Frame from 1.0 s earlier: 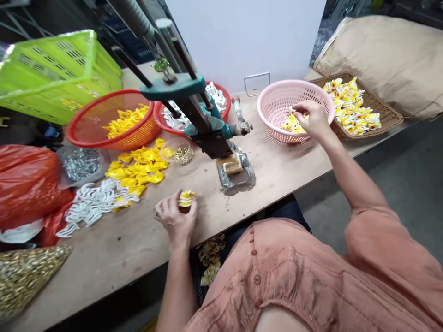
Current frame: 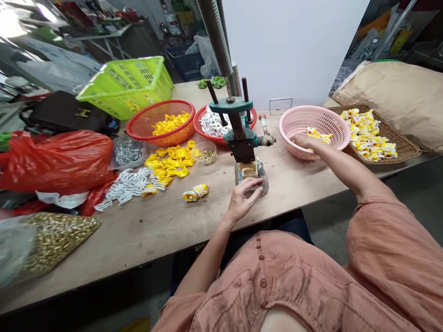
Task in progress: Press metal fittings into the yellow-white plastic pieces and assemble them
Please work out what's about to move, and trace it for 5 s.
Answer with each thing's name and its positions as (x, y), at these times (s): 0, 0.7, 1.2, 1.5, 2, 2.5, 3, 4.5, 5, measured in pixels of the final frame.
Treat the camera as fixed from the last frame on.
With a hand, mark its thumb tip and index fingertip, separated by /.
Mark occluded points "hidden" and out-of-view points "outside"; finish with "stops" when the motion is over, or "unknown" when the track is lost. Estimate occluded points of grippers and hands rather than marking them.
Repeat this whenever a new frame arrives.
yellow-white plastic piece: hidden (257, 189) (251, 174) (250, 172) (249, 172) (216, 188) stops
metal press lever with pink knob: (265, 128) (265, 128) (265, 128) (265, 128) (265, 128) (286, 172) (278, 178) (265, 129) (265, 129)
left hand: (262, 189)/(265, 183) (260, 192)/(259, 183) (251, 179)/(247, 173) (247, 172)/(246, 169) (252, 180)/(246, 170) (260, 195)/(240, 163) (260, 194)/(240, 164) (252, 185)/(256, 177) (263, 188)/(263, 172)

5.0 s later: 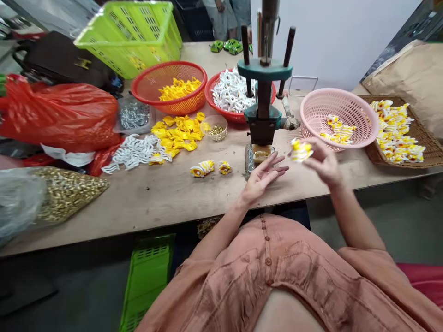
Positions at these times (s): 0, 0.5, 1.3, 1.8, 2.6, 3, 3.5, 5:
yellow-white plastic piece: (300, 150) (265, 164) (262, 155) (262, 156) (217, 176) stops
metal press lever with pink knob: (287, 108) (287, 108) (287, 108) (287, 108) (311, 156) (290, 162) (311, 159) (289, 108)
left hand: (276, 174)/(278, 157) (266, 172)/(260, 159) (257, 156)/(257, 153) (258, 158)/(258, 154) (269, 179)/(248, 145) (270, 179)/(250, 146) (270, 178)/(247, 146) (233, 174)/(234, 169)
right hand: (299, 156)/(298, 140) (269, 168)/(267, 161) (269, 156)/(264, 153) (267, 158)/(262, 157) (286, 145)/(294, 151) (272, 179)/(284, 178) (285, 144)/(291, 151) (316, 118)/(324, 121)

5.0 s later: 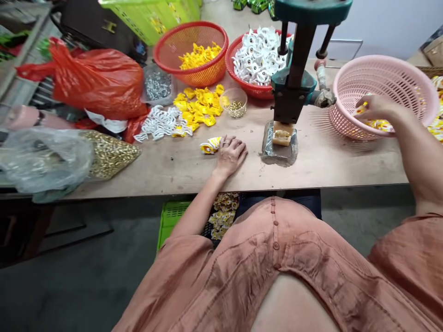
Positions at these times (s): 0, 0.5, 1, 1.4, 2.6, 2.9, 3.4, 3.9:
yellow-white plastic piece: (362, 109) (285, 146) (280, 137) (281, 135) (282, 136) (282, 136) (282, 136) (275, 143)
metal press lever with pink knob: (321, 77) (321, 77) (321, 77) (321, 77) (381, 14) (315, 143) (351, 58) (318, 70)
left hand: (249, 152)/(250, 147) (282, 156)/(282, 143) (275, 140)/(274, 134) (278, 134)/(276, 130) (284, 160)/(267, 126) (285, 161)/(269, 127) (278, 146)/(267, 125) (267, 136)/(269, 135)
right hand: (352, 94)/(362, 98) (285, 156)/(287, 144) (281, 143)/(283, 137) (289, 135)/(283, 132) (366, 10)/(341, 18) (290, 165)/(299, 166) outside/(362, 18) (348, 89)/(331, 99)

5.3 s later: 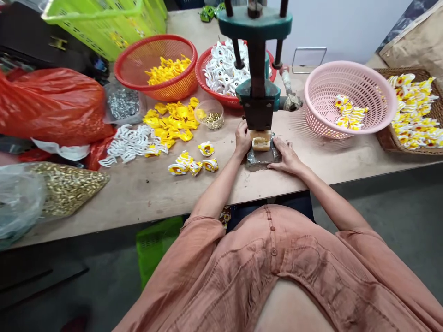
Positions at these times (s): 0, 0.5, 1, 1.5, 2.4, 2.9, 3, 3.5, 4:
yellow-white plastic piece: hidden hidden (338, 99) (270, 159) (261, 142) stops
metal press lever with pink knob: (287, 84) (287, 84) (287, 84) (287, 84) (287, 84) (287, 84) (287, 84) (287, 84) (299, 29)
left hand: (255, 126)/(255, 129) (240, 129)/(241, 129) (242, 152)/(246, 143) (272, 170)/(267, 152) (256, 141)/(254, 136) (259, 142)/(257, 138) (259, 143)/(256, 136) (257, 144)/(254, 139) (268, 166)/(249, 130)
right hand: (271, 168)/(271, 139) (294, 131)/(294, 111) (335, 96)/(341, 92) (271, 163)/(271, 152) (262, 143)/(260, 137) (266, 142)/(264, 134) (266, 144)/(262, 137) (266, 144)/(262, 142) (297, 15)/(284, 39)

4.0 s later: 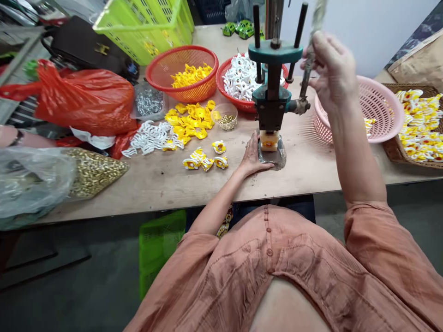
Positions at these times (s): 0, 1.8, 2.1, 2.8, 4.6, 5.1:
yellow-white plastic piece: (269, 143) (230, 153) stops
yellow-white plastic piece: hidden hidden hidden (272, 156) (270, 147) (267, 143)
metal press lever with pink knob: (313, 44) (294, 87) (294, 87) (294, 87) (306, 150) (295, 89)
left hand: (274, 167)/(259, 132) (233, 159)/(234, 144) (239, 152)/(240, 136) (274, 162)/(271, 150) (276, 161)/(260, 130) (264, 146)/(261, 141)
right hand: (312, 33)/(298, 52) (355, 106)/(354, 108) (352, 117)/(348, 117) (275, 162)/(275, 152) (289, 151)/(297, 150) (307, 64)/(307, 82)

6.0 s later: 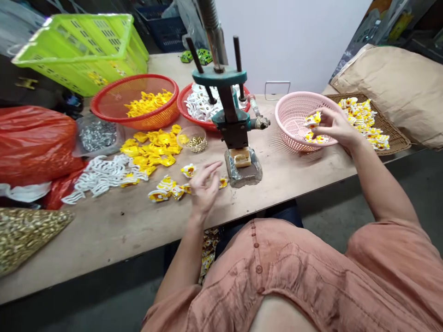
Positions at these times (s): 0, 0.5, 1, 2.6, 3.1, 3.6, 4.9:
yellow-white plastic piece: (313, 120) (257, 183) (249, 171) (243, 160) (243, 160) (237, 159) (189, 202)
metal press lever with pink knob: (255, 109) (255, 109) (255, 109) (281, 113) (269, 162) (257, 108) (257, 110)
left hand: (220, 172)/(225, 163) (253, 188)/(259, 180) (247, 177)/(244, 171) (251, 181)/(231, 148) (251, 182)/(232, 150) (239, 161)/(237, 156) (237, 178)/(241, 173)
right hand: (308, 133)/(306, 120) (257, 178)/(257, 177) (251, 176)/(249, 169) (259, 117)/(262, 122) (254, 170)/(265, 169) (249, 90)/(256, 106) unknown

